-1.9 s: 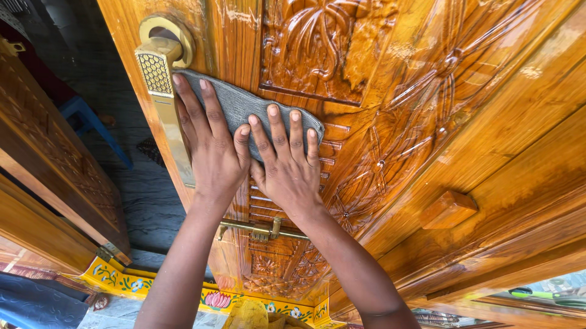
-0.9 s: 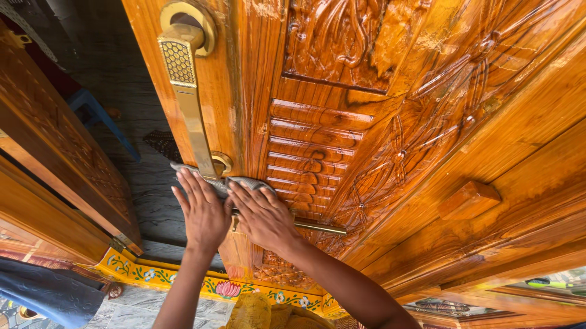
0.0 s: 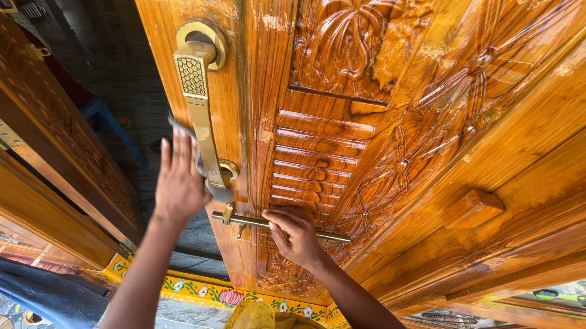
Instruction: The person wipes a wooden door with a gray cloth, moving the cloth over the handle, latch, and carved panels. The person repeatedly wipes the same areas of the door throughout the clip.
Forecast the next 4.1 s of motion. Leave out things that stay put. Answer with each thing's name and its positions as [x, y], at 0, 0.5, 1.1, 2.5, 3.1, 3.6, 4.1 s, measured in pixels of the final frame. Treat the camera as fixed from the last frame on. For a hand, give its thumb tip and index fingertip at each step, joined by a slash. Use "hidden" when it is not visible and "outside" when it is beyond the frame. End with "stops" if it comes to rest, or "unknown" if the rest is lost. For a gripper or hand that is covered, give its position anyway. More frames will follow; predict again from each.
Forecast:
gray cloth: [198, 161] [273, 204] [260, 135] [410, 147] [262, 113] [424, 151] [389, 206]
left hand: [209, 174]/[194, 134] [292, 212]/[265, 183] [289, 136]/[218, 104] [387, 163]/[395, 129] [275, 138]/[236, 109] [393, 165]/[409, 136] [371, 226]/[396, 208]
right hand: [272, 225]/[265, 214] [299, 218]/[298, 206] [264, 218]/[261, 190] [393, 166]/[443, 144] [261, 143]/[271, 107] [426, 157]/[489, 144] [401, 216]/[433, 206]

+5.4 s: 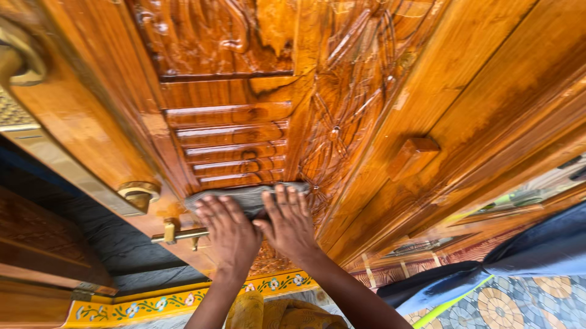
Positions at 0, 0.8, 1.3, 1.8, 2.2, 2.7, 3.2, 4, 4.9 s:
gray cloth: [247, 200] [282, 176] [163, 98] [237, 186] [231, 102] [265, 174] [325, 142] [380, 130] [320, 177]
left hand: [255, 215]/[224, 194] [276, 194]/[258, 167] [175, 134]/[87, 101] [242, 202]/[201, 180] [235, 133]/[182, 86] [254, 200]/[257, 173] [300, 172]/[309, 140] [358, 154]/[382, 124] [304, 198]/[310, 173]
right hand: [258, 223]/[269, 190] [279, 189]/[313, 160] [172, 133]/[165, 82] [248, 197]/[243, 174] [249, 129]/[259, 88] [264, 191]/[269, 168] [314, 164]/[336, 131] [364, 149]/[410, 121] [311, 185]/[338, 163]

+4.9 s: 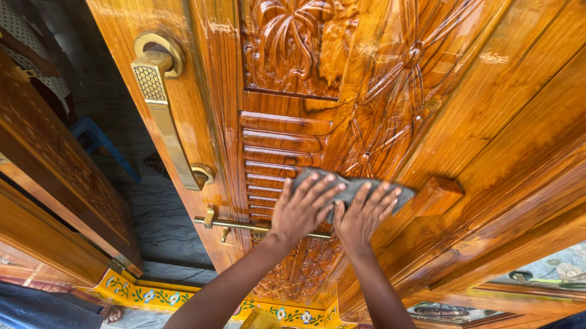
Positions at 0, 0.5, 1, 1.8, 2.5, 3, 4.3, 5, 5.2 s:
gray cloth: [350, 191] [258, 111] [257, 193] [339, 172] [360, 141] [411, 155] [275, 257] [258, 251] [243, 256]
left hand: [331, 207]/[341, 185] [252, 136]/[226, 101] [255, 215]/[239, 188] [321, 190]/[329, 165] [350, 166]/[355, 131] [376, 170]/[407, 145] [262, 269]/[269, 248] [247, 256]/[249, 239] [241, 261]/[233, 241]
right hand: [340, 198]/[369, 182] [261, 129]/[271, 95] [259, 209]/[255, 188] [328, 184]/[349, 161] [359, 156]/[388, 126] [404, 164]/[450, 150] [279, 260]/[276, 245] [265, 254]/[265, 243] [259, 257]/[249, 246]

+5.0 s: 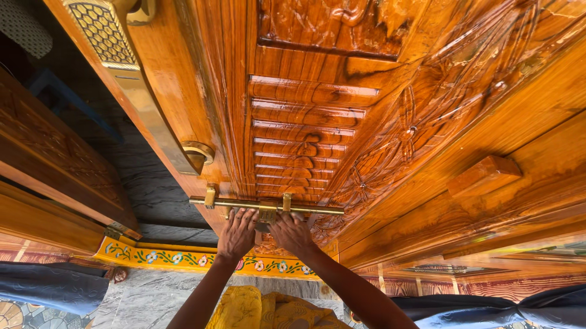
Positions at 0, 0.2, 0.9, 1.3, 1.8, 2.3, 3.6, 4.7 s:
gray cloth: [264, 225] [248, 230] [251, 228] [305, 224] [375, 213] [388, 256] [358, 270] [389, 257]
left hand: [253, 230]/[254, 212] [246, 236]/[236, 216] [267, 235]/[237, 215] [311, 246]/[298, 220] [360, 229]/[372, 209] [378, 245]/[376, 235] [340, 253]/[345, 257] [339, 241]/[335, 233]
right hand: [271, 227]/[270, 215] [265, 231]/[254, 219] [272, 228]/[257, 220] [321, 231]/[318, 221] [366, 225]/[381, 213] [413, 255]/[408, 239] [391, 279]/[394, 266] [447, 259]/[447, 252]

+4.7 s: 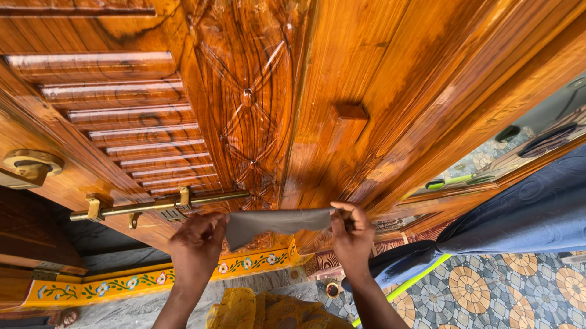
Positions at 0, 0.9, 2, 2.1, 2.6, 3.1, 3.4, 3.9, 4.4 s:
gray cloth: [277, 224] [261, 163] [200, 27] [135, 28] [58, 106] [147, 139] [65, 17] [192, 175] [183, 9]
left hand: [223, 220]/[218, 214] [255, 185]/[237, 155] [198, 79]/[144, 14] [148, 77]/[62, 11] [75, 128]/outside [153, 154]/[80, 129] [105, 57]/outside [196, 198]/[172, 169] [187, 57]/outside
right hand: [335, 212]/[333, 205] [261, 181]/[283, 157] [205, 57]/outside [160, 67]/[183, 3] [91, 140]/[61, 101] [179, 152]/[176, 133] [139, 48]/[91, 11] [201, 193]/[183, 169] [210, 49]/outside

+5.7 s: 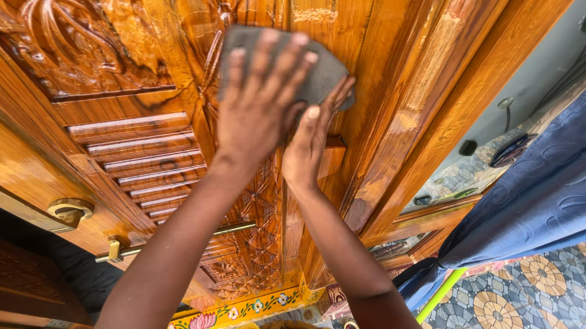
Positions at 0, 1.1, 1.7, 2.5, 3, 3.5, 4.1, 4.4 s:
gray cloth: [286, 71] [73, 134] [210, 210] [140, 142] [215, 226] [248, 77] [293, 153] [291, 212]
left hand: [299, 105]/[312, 58] [85, 142]/outside [223, 221]/[177, 213] [152, 159]/[102, 126] [226, 236]/[201, 217] [274, 104]/[258, 54] [316, 174]/[332, 143] [296, 226]/[309, 203]
right hand: [312, 111]/[344, 80] [94, 184]/[84, 131] [226, 226]/[216, 203] [180, 169]/[162, 149] [245, 248]/[235, 224] [276, 121]/[301, 85] [294, 199]/[317, 177] [294, 236]/[303, 219]

